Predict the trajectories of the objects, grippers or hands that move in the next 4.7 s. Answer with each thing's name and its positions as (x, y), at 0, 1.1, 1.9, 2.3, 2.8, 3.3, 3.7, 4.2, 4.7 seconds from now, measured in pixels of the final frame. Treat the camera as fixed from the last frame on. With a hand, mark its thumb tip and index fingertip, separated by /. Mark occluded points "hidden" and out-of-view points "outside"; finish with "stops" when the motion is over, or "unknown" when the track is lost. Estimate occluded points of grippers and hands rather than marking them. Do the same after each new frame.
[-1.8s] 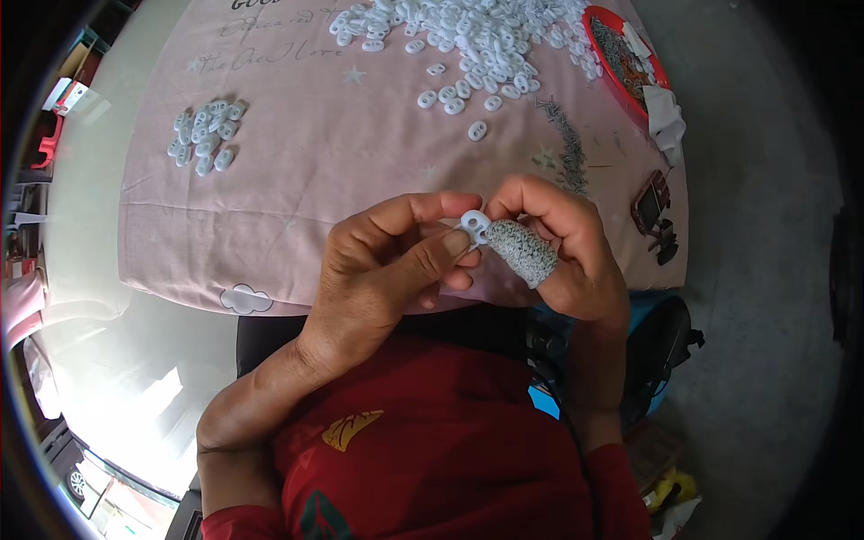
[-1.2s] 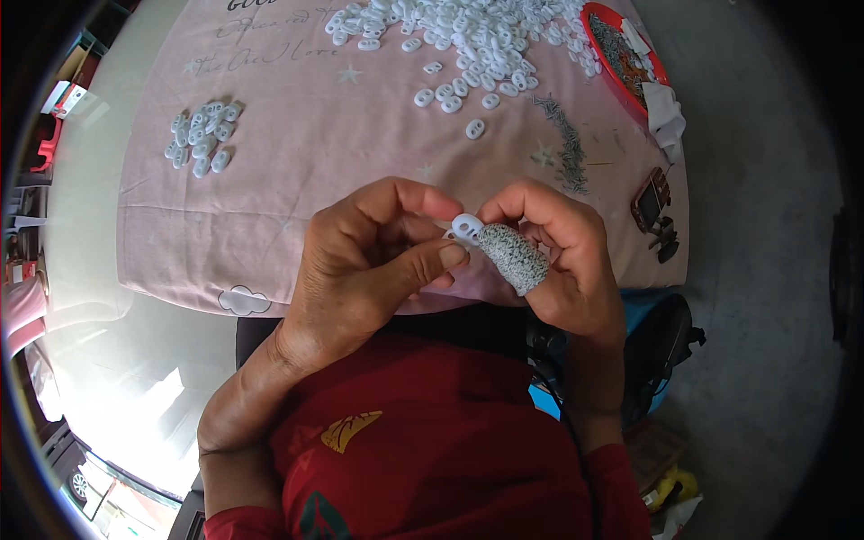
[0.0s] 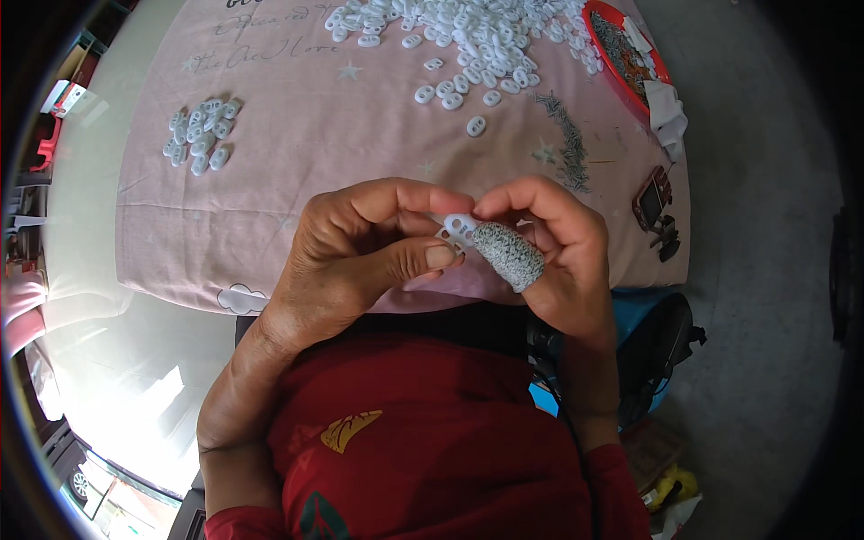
white oval two-hole cord lock shell: (460, 225) (466, 243) (472, 241) (472, 243) (469, 249) (471, 248) (472, 247) (469, 251) (474, 264)
white plastic cord lock insert: (450, 238) (465, 262) (470, 258) (471, 261) (464, 265) (469, 263) (470, 264) (467, 265) (471, 274)
left hand: (447, 255)/(459, 201) (451, 274)/(460, 223) (452, 266)/(466, 218) (455, 254)/(459, 218) (448, 246)/(452, 241) (455, 249)/(462, 250) (456, 252)/(461, 253) (456, 246)/(463, 255) (457, 260)/(459, 271)
right hand: (490, 245)/(482, 220) (485, 275)/(480, 229) (495, 267)/(489, 232) (467, 270)/(483, 229) (471, 275)/(479, 232) (477, 269)/(471, 220) (475, 270)/(475, 216) (472, 263)/(466, 218) (476, 272)/(464, 233)

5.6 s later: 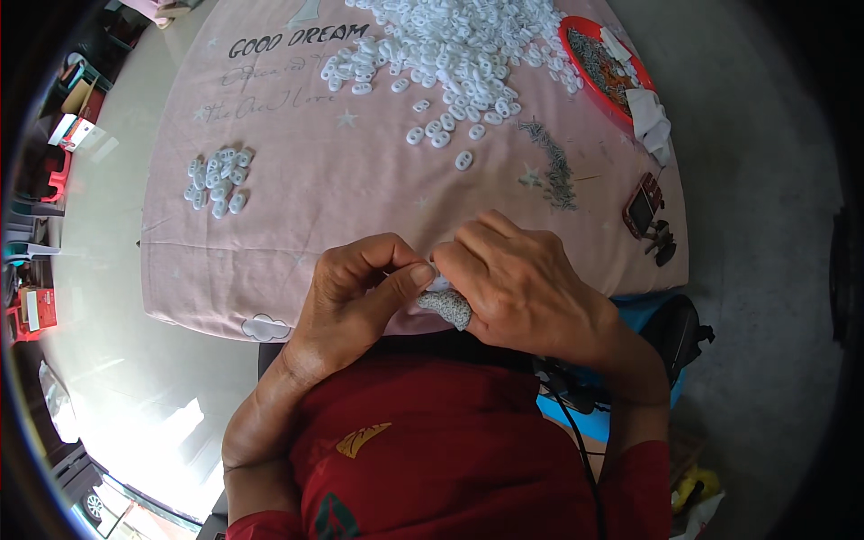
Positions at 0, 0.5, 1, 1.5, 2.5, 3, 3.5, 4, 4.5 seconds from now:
white oval two-hole cord lock shell: (439, 278) (435, 276) (431, 274) (426, 271) (224, 181) hidden hidden hidden hidden
white plastic cord lock insert: (437, 286) (434, 284) (431, 282) (428, 280) (224, 186) hidden hidden hidden hidden
white plastic cord lock insert: hidden hidden hidden hidden hidden hidden (427, 144) (422, 211) (433, 225)
left hand: (430, 275)/(427, 286) (424, 275)/(421, 290) (422, 278)/(426, 288) (411, 268)/(419, 273) (229, 186)/(220, 164) (422, 113)/(422, 100) (423, 153)/(426, 143) (418, 202)/(425, 199) (430, 225)/(437, 214)
right hand: (468, 278)/(462, 269) (468, 287)/(454, 273) (466, 289)/(456, 278) (464, 270)/(449, 264) (581, 210)/(576, 177) (578, 194)/(578, 166) (551, 147)/(538, 121) (545, 166)/(543, 148) (563, 191)/(559, 170)

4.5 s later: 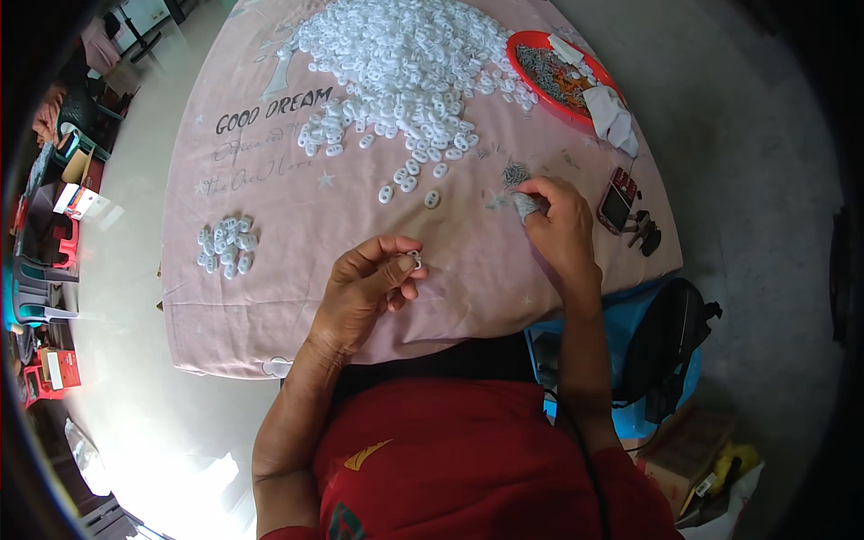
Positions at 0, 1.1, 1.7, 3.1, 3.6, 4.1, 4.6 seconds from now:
white plastic cord lock insert: (414, 259) (395, 285) (397, 287) (418, 300) stops
small metal spring: hidden hidden (443, 279) (427, 298) stops
left hand: (410, 259)/(417, 249) (384, 279)/(396, 275) (389, 291)/(397, 277) (412, 304)/(416, 295) (412, 307)/(414, 290) (414, 311)/(417, 293) (413, 313)/(418, 297)
right hand: (535, 204)/(527, 185) (468, 256)/(464, 236) (467, 293)/(447, 278) (444, 309)/(438, 292) (455, 310)/(443, 296) stops

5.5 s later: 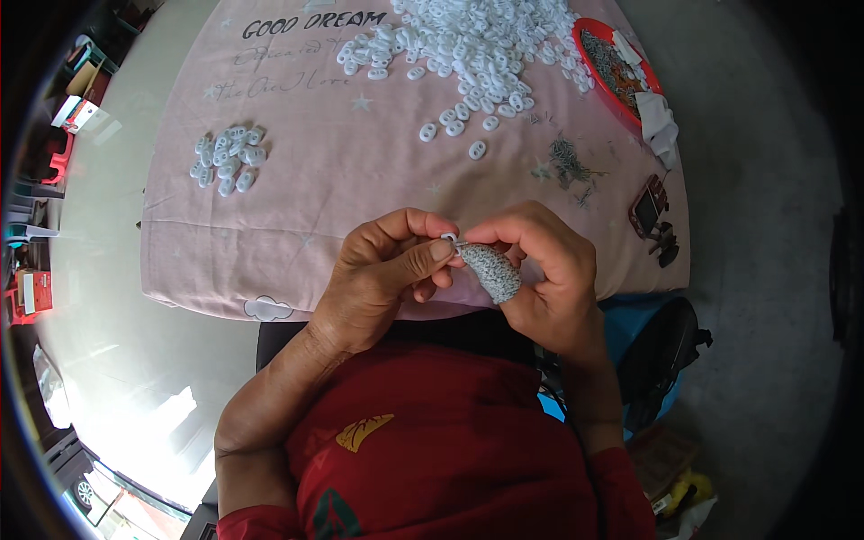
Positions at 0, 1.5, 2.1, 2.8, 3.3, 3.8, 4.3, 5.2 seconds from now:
white plastic cord lock insert: (448, 239) (436, 233) (437, 229) (427, 234) (423, 232) (429, 229) (438, 234) (442, 256)
white oval two-hole cord lock shell: (477, 150) (477, 150) (477, 150) (479, 151) (480, 203) (467, 199) (478, 191) (478, 191)
small metal spring: (459, 243) (442, 233) (444, 228) (433, 231) (432, 233) (437, 230) (446, 233) (443, 243)
left hand: (441, 242)/(450, 233) (435, 240)/(443, 230) (431, 236)/(440, 226) (417, 235)/(425, 224) (414, 234)/(421, 226) (425, 233)/(428, 227) (431, 236)/(439, 226) (429, 242)/(444, 233)
right hand: (488, 255)/(481, 234) (472, 238)/(464, 223) (463, 237)/(462, 225) (515, 172)/(485, 134) (487, 208)/(484, 198) (487, 218)/(476, 192) (469, 246)/(466, 230) (483, 245)/(466, 233)

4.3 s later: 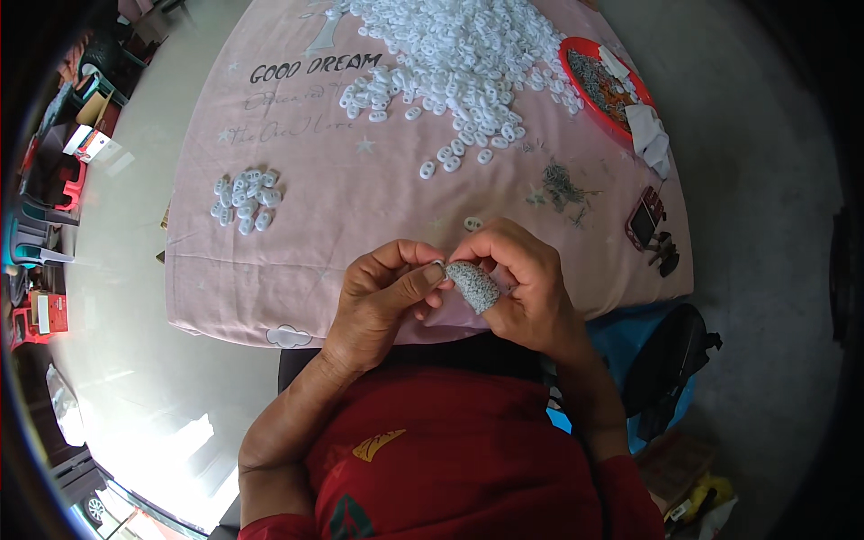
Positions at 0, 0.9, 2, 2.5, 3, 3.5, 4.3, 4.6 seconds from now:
white plastic cord lock insert: (439, 265) (444, 284) (442, 265) (443, 270) (440, 267) (441, 269) stops
white oval two-hole cord lock shell: (473, 224) (473, 224) (460, 225) (473, 254) (465, 260) (464, 262) (462, 267) (460, 268)
right hand: (467, 274)/(462, 260) (480, 272)/(462, 263) (491, 235)/(478, 214) (487, 260)/(474, 256) (476, 276)/(471, 265) (477, 278)/(472, 268) (478, 285)/(474, 278) (476, 287)/(471, 279)

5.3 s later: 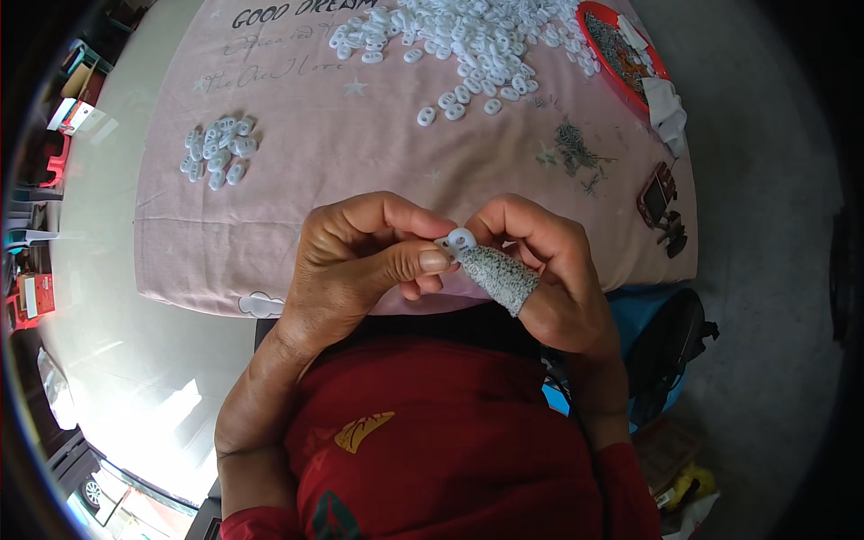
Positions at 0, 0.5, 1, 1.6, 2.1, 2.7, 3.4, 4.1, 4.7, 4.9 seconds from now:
white plastic cord lock insert: (447, 248) (449, 260) (446, 260) (454, 269) (455, 274) (464, 270) (458, 277) stops
white oval two-hole cord lock shell: (462, 242) (463, 249) (454, 241) (456, 250) (456, 256) (457, 255) (458, 262) (459, 277) stops
left hand: (437, 250)/(447, 229) (445, 270)/(471, 209) (437, 271)/(457, 213) (433, 292)/(454, 218) (433, 291)/(455, 224) (443, 277)/(451, 226) (443, 254)/(446, 261) (445, 270)/(443, 279) stops
right hand: (491, 266)/(467, 253) (492, 275)/(466, 261) (450, 289)/(464, 226) (462, 286)/(469, 239) (467, 293)/(468, 244) (468, 286)/(466, 237) (472, 284)/(461, 234) (476, 282)/(461, 254) (473, 280)/(452, 234) (476, 276)/(449, 231)

